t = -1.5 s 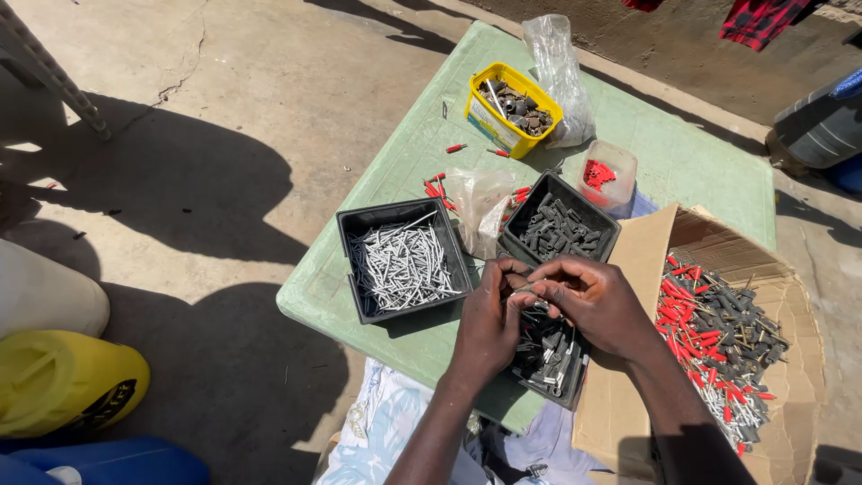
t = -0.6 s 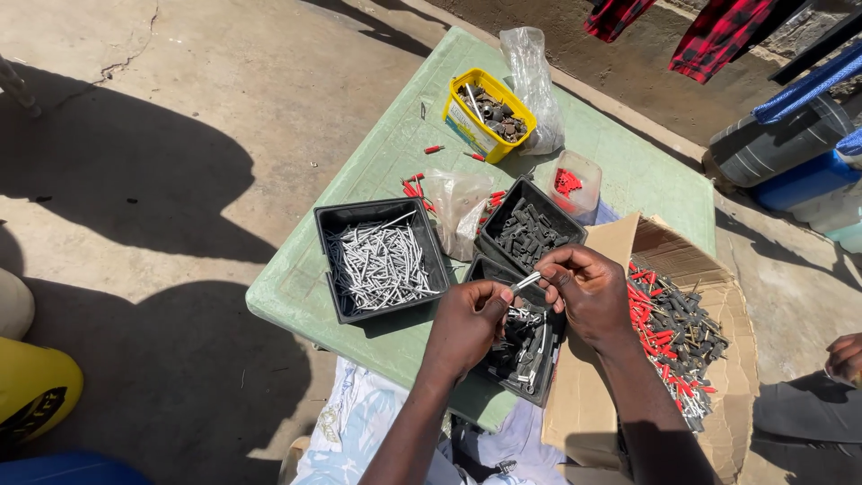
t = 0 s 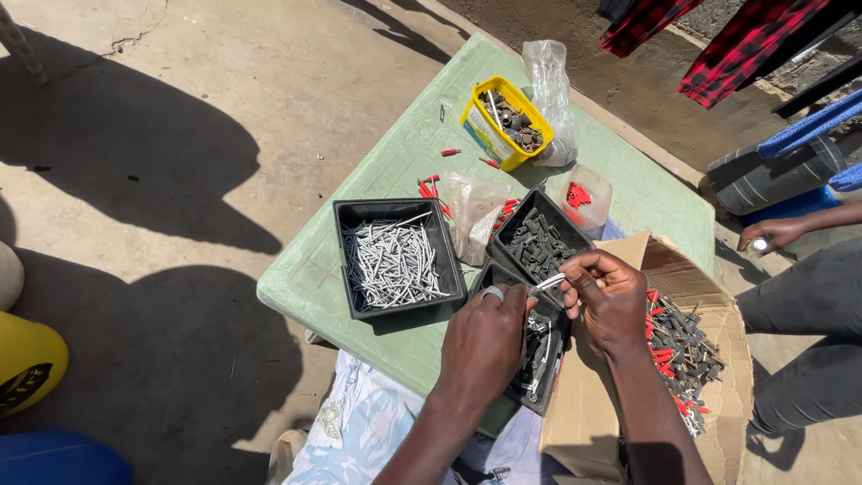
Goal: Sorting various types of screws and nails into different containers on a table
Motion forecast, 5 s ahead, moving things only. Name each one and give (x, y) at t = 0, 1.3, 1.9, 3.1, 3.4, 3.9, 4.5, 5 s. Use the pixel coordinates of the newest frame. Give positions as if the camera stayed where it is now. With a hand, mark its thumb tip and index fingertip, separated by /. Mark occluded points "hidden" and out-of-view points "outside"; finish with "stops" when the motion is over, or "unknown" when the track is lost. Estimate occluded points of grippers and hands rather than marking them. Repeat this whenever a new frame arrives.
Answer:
silver nails: (548, 283) (554, 253) hidden hidden hidden hidden hidden hidden
left hand: (532, 301)/(520, 302) (548, 332)/(545, 341) (510, 298)/(515, 278) (525, 345)/(527, 344) (534, 335)/(532, 325) (513, 298)/(511, 279) (510, 331)/(511, 327) (537, 303)/(533, 292)
right hand: (565, 267)/(563, 269) (576, 250)/(572, 250) (560, 256)/(544, 255) (569, 252)/(560, 254) (568, 256)/(560, 257) (521, 289)/(518, 287) (576, 259)/(577, 239) (545, 272)/(539, 282)

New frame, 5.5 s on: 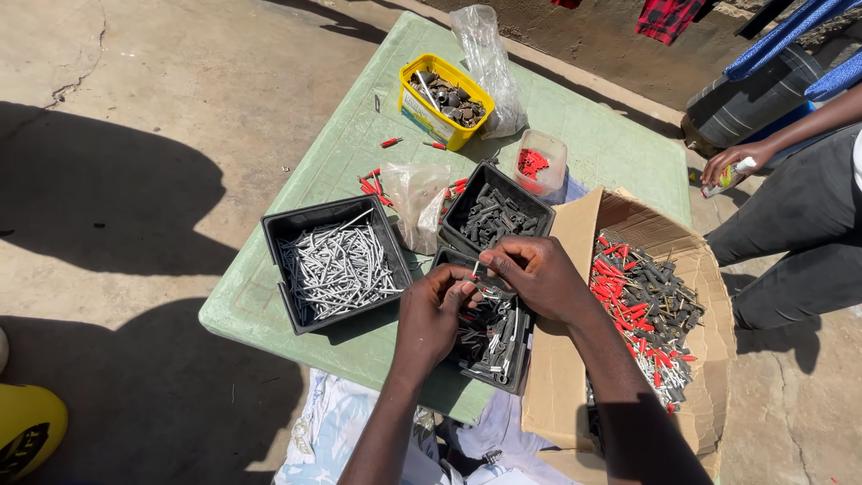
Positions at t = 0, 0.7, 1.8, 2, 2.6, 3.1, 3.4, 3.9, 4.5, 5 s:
silver nail: (475, 268) (459, 295) (447, 243) (396, 243) hidden hidden hidden hidden hidden hidden
red-sleeved pin: (474, 279) (440, 285) (461, 290) (464, 287) (475, 279) hidden hidden hidden hidden hidden
left hand: (465, 278)/(475, 278) (382, 252)/(394, 252) (467, 289)/(461, 313) (484, 311)/(476, 322) (460, 270)/(473, 313) (463, 269)/(472, 308) (437, 261)/(481, 273) (434, 262)/(454, 249) (428, 266)/(447, 259) (419, 267)/(439, 262)
right hand: (485, 253)/(490, 275) (461, 293)/(457, 309) (466, 257)/(461, 280) (429, 241)/(416, 225) (477, 283)/(471, 273) (600, 224)/(597, 224) (601, 211)/(624, 231) (466, 299)/(462, 298) (482, 271)/(477, 273) (462, 305)/(463, 293)

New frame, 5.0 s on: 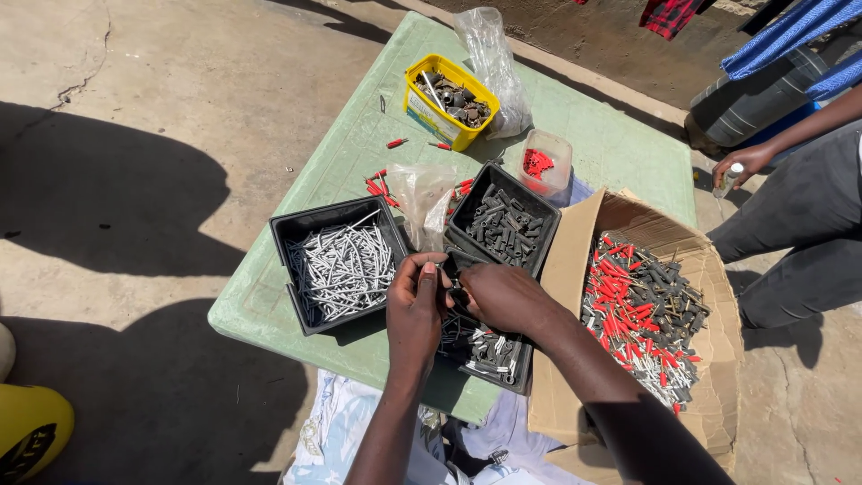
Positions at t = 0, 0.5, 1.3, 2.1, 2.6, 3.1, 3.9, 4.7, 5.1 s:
silver nail: hidden (449, 260) (497, 275) (503, 276) (557, 241) (476, 266) hidden hidden hidden
red-sleeved pin: hidden hidden hidden (503, 293) (511, 310) (497, 300) (476, 285) hidden hidden
left hand: (426, 263)/(446, 258) (462, 267)/(469, 266) (487, 277)/(493, 304) (490, 269)/(507, 299) (516, 307)/(511, 340) (513, 311)/(508, 341) (475, 276)/(482, 264) (497, 238)/(516, 196) (470, 243)/(487, 203)
right hand: (468, 301)/(469, 289) (472, 285)/(470, 287) (500, 253)/(499, 262) (502, 253)/(501, 263) (580, 203)/(579, 215) (478, 235)/(480, 246) (473, 298)/(469, 285) (595, 231)/(602, 239) (548, 236)/(549, 234)

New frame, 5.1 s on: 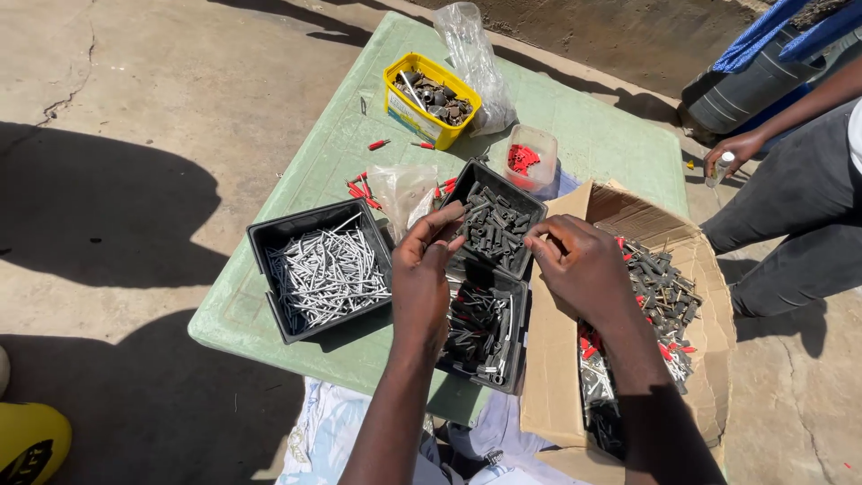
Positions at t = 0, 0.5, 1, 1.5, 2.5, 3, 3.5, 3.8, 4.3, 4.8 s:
silver nail: hidden hidden hidden hidden (430, 280) (447, 269) hidden hidden hidden hidden
left hand: (447, 249)/(463, 208) (426, 283)/(451, 264) (419, 284)/(446, 268) (413, 277)/(431, 264) (439, 277)/(439, 276) (406, 271)/(416, 256) (352, 254)/(357, 260) (350, 254)/(372, 236) (428, 269)/(452, 246) (453, 279)/(455, 279)
right hand: (528, 238)/(529, 235) (469, 299)/(475, 295) (472, 309)/(478, 302) (471, 295)/(473, 287) (458, 292)/(467, 318) (468, 286)/(473, 316) (465, 273)/(463, 295) (465, 276)/(460, 283) (448, 298)/(447, 289) (466, 280)/(459, 282)

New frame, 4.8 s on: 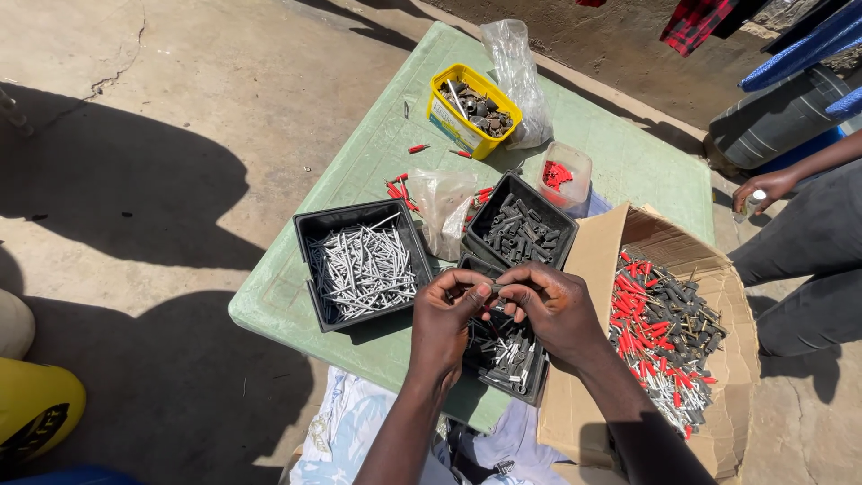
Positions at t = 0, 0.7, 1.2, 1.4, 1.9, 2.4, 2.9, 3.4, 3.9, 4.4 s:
black plastic sleeve: (494, 288) (499, 285) (495, 291) (497, 295) (535, 276) (537, 252) hidden hidden hidden hidden
left hand: (489, 282)/(490, 283) (490, 279)/(493, 277) (485, 278)/(493, 281) (485, 281)/(493, 288) (482, 284)/(493, 291) (488, 282)/(489, 277) (496, 287)/(493, 291) (490, 325)/(494, 327) (495, 324)/(505, 315) (501, 318)/(506, 297)
right hand: (502, 284)/(496, 285) (502, 289)/(503, 283) (496, 299)/(497, 291) (501, 300)/(504, 298) (536, 272)/(540, 271) (541, 263)/(528, 232) (499, 298)/(490, 285) (616, 258)/(626, 257) (531, 285)/(528, 281) (550, 257)/(544, 255)

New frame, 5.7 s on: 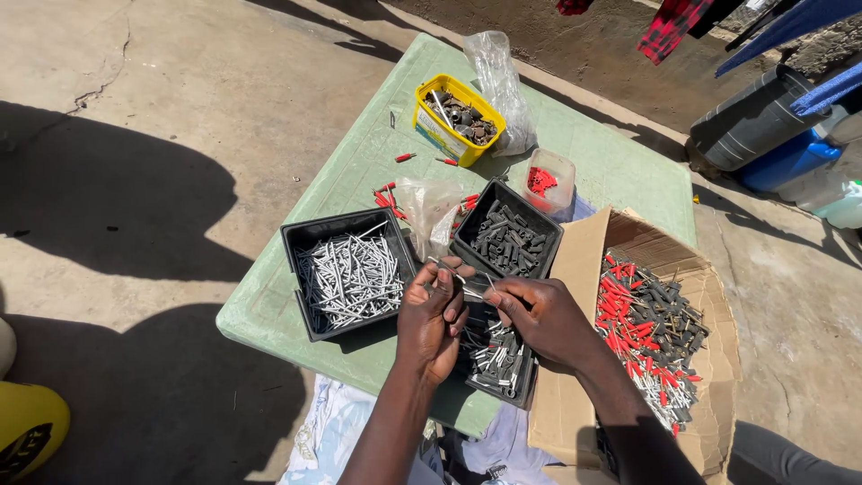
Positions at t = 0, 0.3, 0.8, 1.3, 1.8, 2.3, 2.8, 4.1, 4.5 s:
silver nail: (451, 269) (465, 271) (496, 273) (539, 259) (529, 259) hidden hidden hidden hidden
left hand: (445, 267)/(457, 267) (480, 283)/(484, 279) (495, 287)/(502, 282) (500, 304)/(509, 315) (489, 298)/(505, 302) (478, 298)/(497, 286) (488, 291)/(497, 281) (498, 288)/(508, 295) (482, 286)/(502, 300)
right hand: (497, 291)/(487, 307) (490, 294)/(480, 294) (498, 279)/(490, 273) (553, 243)/(543, 248) (537, 242)/(527, 250) (439, 225)/(433, 215) (508, 287)/(496, 276) (504, 296)/(501, 291) (498, 300)/(494, 289)

